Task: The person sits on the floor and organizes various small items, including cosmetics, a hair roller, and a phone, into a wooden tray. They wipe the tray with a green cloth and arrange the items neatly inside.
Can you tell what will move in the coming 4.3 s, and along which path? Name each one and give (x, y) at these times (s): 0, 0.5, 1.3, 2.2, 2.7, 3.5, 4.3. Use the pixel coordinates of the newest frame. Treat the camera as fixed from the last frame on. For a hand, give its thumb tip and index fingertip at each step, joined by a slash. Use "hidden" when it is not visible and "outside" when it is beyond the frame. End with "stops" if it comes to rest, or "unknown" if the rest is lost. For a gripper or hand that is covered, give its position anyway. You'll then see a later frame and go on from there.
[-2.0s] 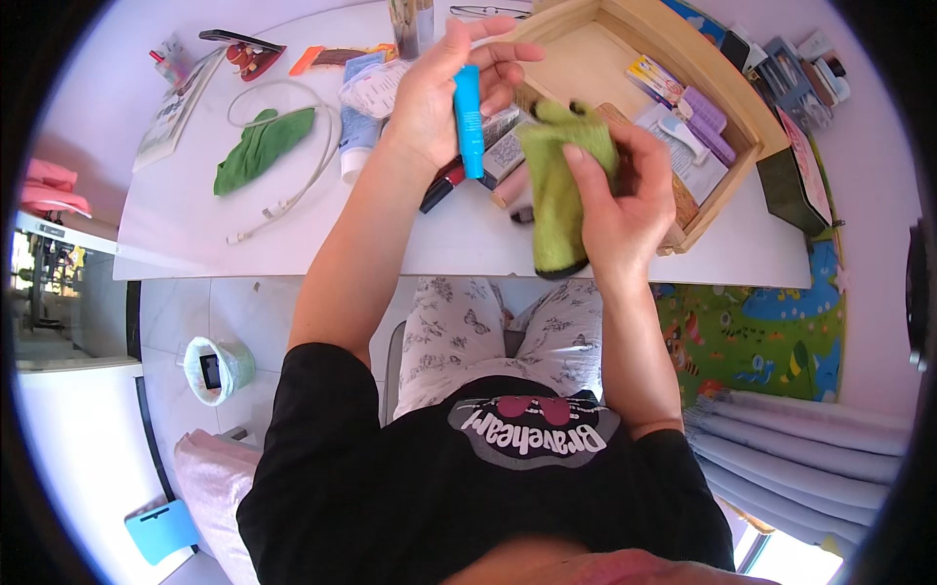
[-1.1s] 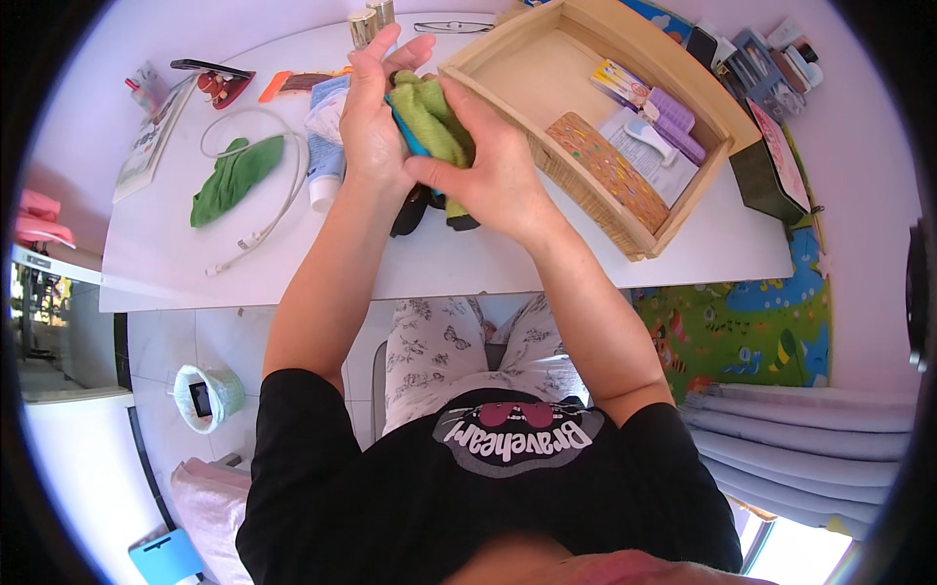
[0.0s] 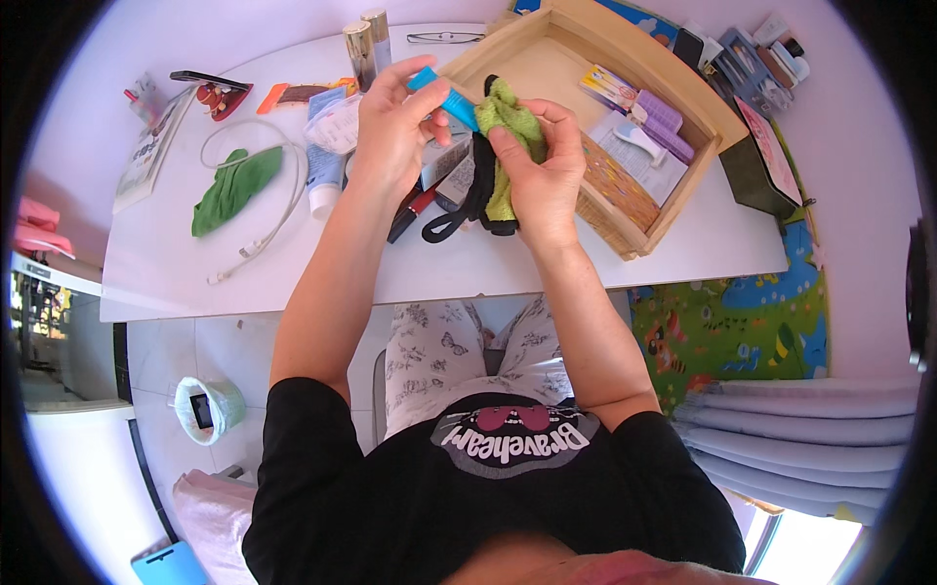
lime green cloth with black trim: (501, 146) (531, 156) (531, 181) (493, 171) (498, 178) (559, 178) (568, 194)
small turquoise tube: (447, 99) (509, 126) hidden (399, 93) stops
yellow and white small box: (609, 88) (609, 88) (609, 88) (609, 88) (603, 94) (527, 85) (536, 130)
left hand: (446, 85)/(432, 73) (499, 145)/(497, 139) (445, 100)/(431, 96) (566, 93)/(583, 69) (579, 103)/(599, 74) (508, 111)/(513, 45) (520, 178)/(543, 76)
right hand: (493, 132)/(521, 106) (544, 117)/(566, 106) (527, 161)/(547, 134) (492, 200)/(502, 169) (489, 204)/(507, 163) (540, 181)/(589, 156) (568, 178)/(595, 147)

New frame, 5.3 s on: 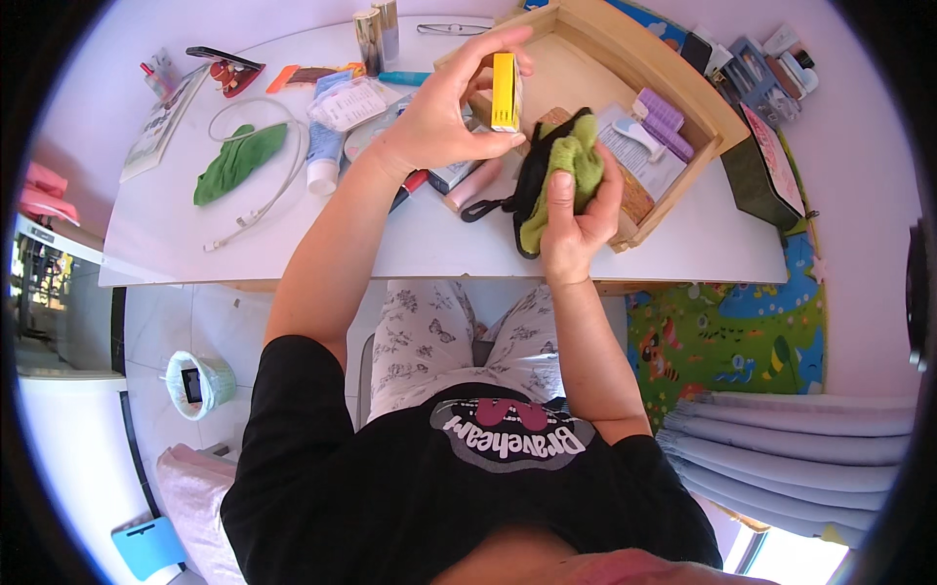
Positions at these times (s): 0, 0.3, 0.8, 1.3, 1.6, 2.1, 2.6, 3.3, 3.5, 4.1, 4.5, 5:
lime green cloth with black trim: (559, 175) (539, 166) (547, 177) (562, 172) (559, 169) (542, 178) (559, 170) (551, 165) (511, 165) (493, 162) (484, 164) (485, 167)
yellow and white small box: (507, 92) (504, 84) (499, 71) (526, 105) (505, 115) (527, 131) (520, 133) (525, 122) (533, 102) (425, 99) (374, 103) (374, 103)
left hand: (516, 140)/(532, 48) (509, 160)/(570, 100) (511, 121)/(509, 21) (512, 152)/(540, 52) (494, 137)/(528, 60) (538, 147)/(548, 82) (532, 107)/(533, 80) (527, 95)/(561, 98) (519, 90)/(552, 86) (444, 107)/(424, 75) (556, 105)/(554, 73) (657, 142)/(664, 103)
right hand: (556, 171)/(584, 142) (530, 178)/(553, 143) (538, 176)/(565, 143) (552, 167)/(589, 140) (540, 167)/(576, 139) (527, 174)/(551, 142) (540, 162)/(565, 137) (527, 167)/(551, 137) (501, 186)/(504, 156) (495, 187)/(490, 158) (479, 193)/(482, 159) (476, 203)/(475, 182)

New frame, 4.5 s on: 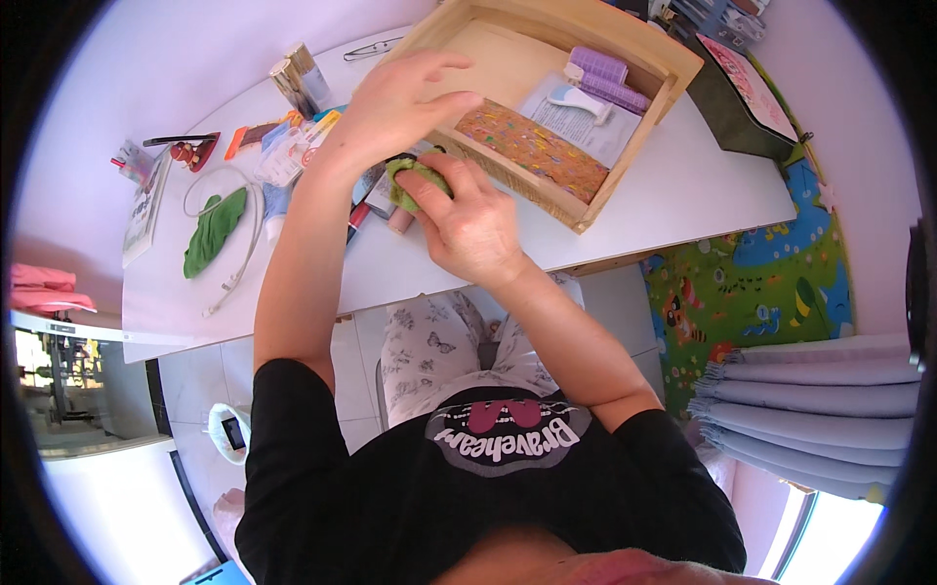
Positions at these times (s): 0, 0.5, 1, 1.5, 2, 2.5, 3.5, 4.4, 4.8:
purple hair rollers: (605, 78) (614, 83) (601, 75) (524, 19) (410, 26) (360, 78) hidden (320, 113) (320, 113)
white printed sachet: (578, 120) (578, 120) (578, 120) (578, 120) (578, 120) (578, 120) (578, 120) (585, 114) (543, 47)
white and blue razor: (580, 102) (580, 102) (580, 102) (580, 102) (580, 102) (580, 102) (580, 102) (549, 91) (490, 35)
left hand: (471, 98)/(464, 65) (608, 100)/(606, 56) (597, 98)/(578, 51) (509, 3)/(527, 12) (370, 19)/(432, 9) (315, 73)/(372, 57) (364, 88)/(346, 63) (571, 108)/(551, 89) (514, 29)/(506, 23)
right hand: (421, 210)/(408, 179) (423, 219)/(413, 200) (430, 223)/(417, 206) (426, 221)/(412, 207) (432, 206)/(408, 180) (432, 195)/(419, 169) (420, 209)/(412, 181) (426, 209)/(430, 188) (426, 204)/(420, 176)

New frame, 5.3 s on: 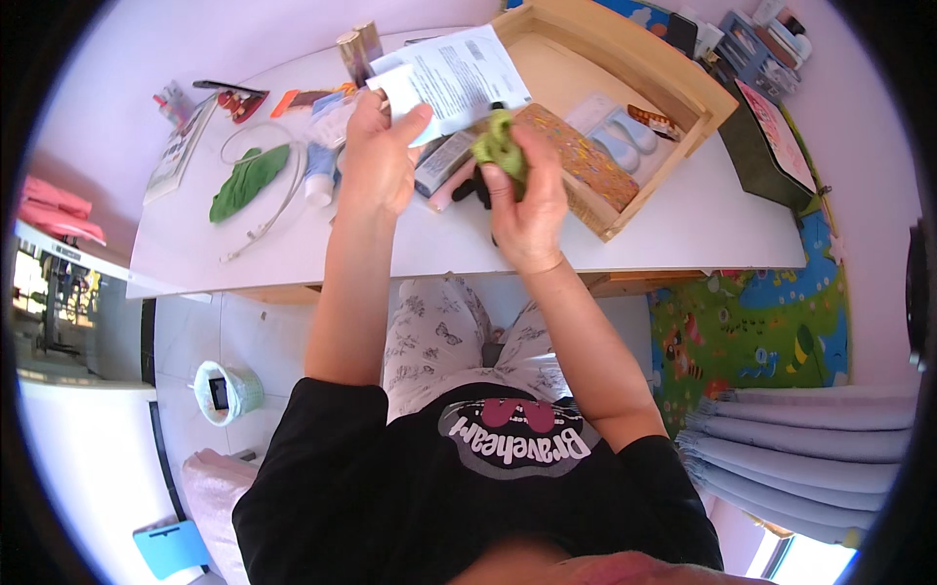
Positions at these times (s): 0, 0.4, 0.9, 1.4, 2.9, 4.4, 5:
lime green cloth with black trim: (498, 149) (501, 163) (485, 161) (476, 199) (534, 282) (528, 300) (531, 321)
white printed sachet: (457, 80) (401, 110) (396, 116) stops
white and blue razor: (404, 102) (360, 116) (357, 132) (436, 209) (513, 247) (533, 257) (512, 247)
left hand: (424, 100)/(416, 75) (382, 122)/(362, 109) (368, 133)/(343, 137) (439, 207)/(439, 179) (509, 290)/(515, 278) (511, 297)/(525, 280) (515, 297)/(516, 284)
right hand: (483, 167)/(515, 130) (484, 170)/(518, 138) (471, 170)/(495, 138) (473, 203)/(488, 165) (521, 274)/(545, 223) (546, 261)/(522, 230) (535, 258)/(515, 261)

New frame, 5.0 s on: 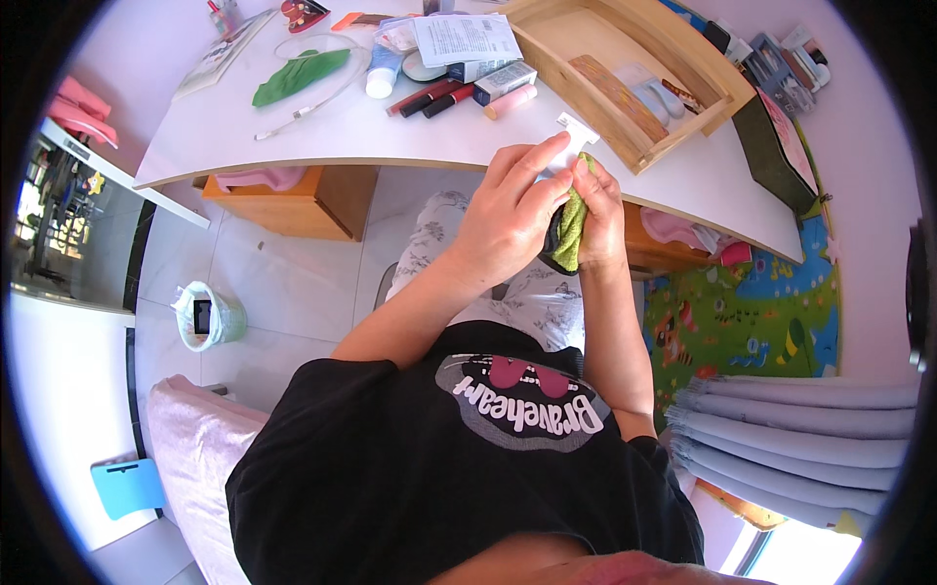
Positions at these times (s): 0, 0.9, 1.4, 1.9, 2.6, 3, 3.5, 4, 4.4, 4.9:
lime green cloth with black trim: (570, 222) (559, 143) (529, 111) (530, 141) (535, 123) (527, 131) (518, 142) (508, 153) stops
white and blue razor: (568, 142) (425, 112) (409, 100) (413, 91) stops
amber pill blister packs: (682, 97) (682, 97) (682, 97) (682, 97) (682, 97) (692, 105) (680, 79) (642, 79) (635, 67) (646, 47)
left hand: (559, 196)/(567, 175) (439, 120)/(420, 103) (420, 109)/(399, 85) (606, 77)/(597, 35) (647, 99)/(622, 65) (681, 108)/(668, 88) (670, 88)/(661, 76) (642, 83)/(633, 77) (639, 71)/(632, 68) (644, 46)/(636, 42)
right hand: (582, 163)/(563, 164) (576, 107)/(568, 100) (513, 119)/(533, 91) (511, 130)/(531, 99) (516, 121)/(542, 101) (518, 127)/(527, 109) (518, 133)/(524, 111) (515, 139)/(524, 119) stops

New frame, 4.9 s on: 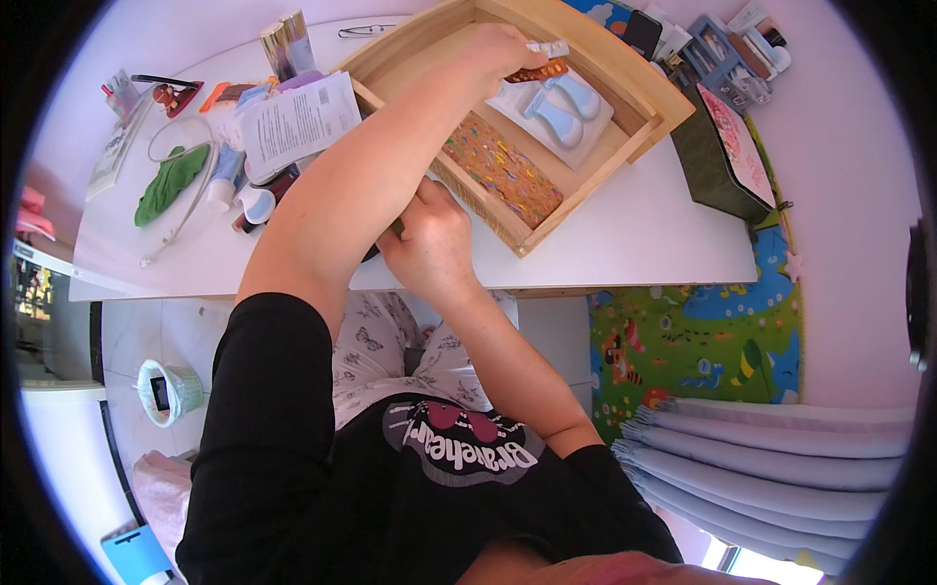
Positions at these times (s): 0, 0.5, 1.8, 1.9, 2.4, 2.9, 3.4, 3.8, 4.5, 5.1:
lime green cloth with black trim: (375, 249) (395, 189) (416, 179) (416, 178) (418, 176) (410, 176) (406, 177) (414, 192) (407, 207) (427, 228)
pack of two blue razors: (556, 110) (476, 57) (235, 145) (232, 151) (222, 165) stops
amber pill blister packs: (542, 63) (430, 20) (206, 146) (206, 159) (201, 175) (195, 183) (188, 194) stops
left hand: (545, 58)/(536, 53) (426, 15)/(418, 17) (206, 135)/(204, 136) (205, 144)/(204, 145) (201, 156)/(204, 160) (202, 159)/(198, 163) (336, 107)/(336, 84) (469, 137)/(476, 123) (221, 65)/(209, 66) (179, 108)/(162, 108)
right hand: (383, 227)/(385, 202) (382, 202)/(396, 165) (399, 179)/(416, 149) (398, 179)/(415, 149) (398, 178)/(416, 147) (393, 179)/(413, 148) (388, 182)/(407, 149) (383, 189)/(404, 162) (390, 213)/(404, 175) (417, 249)/(425, 199)

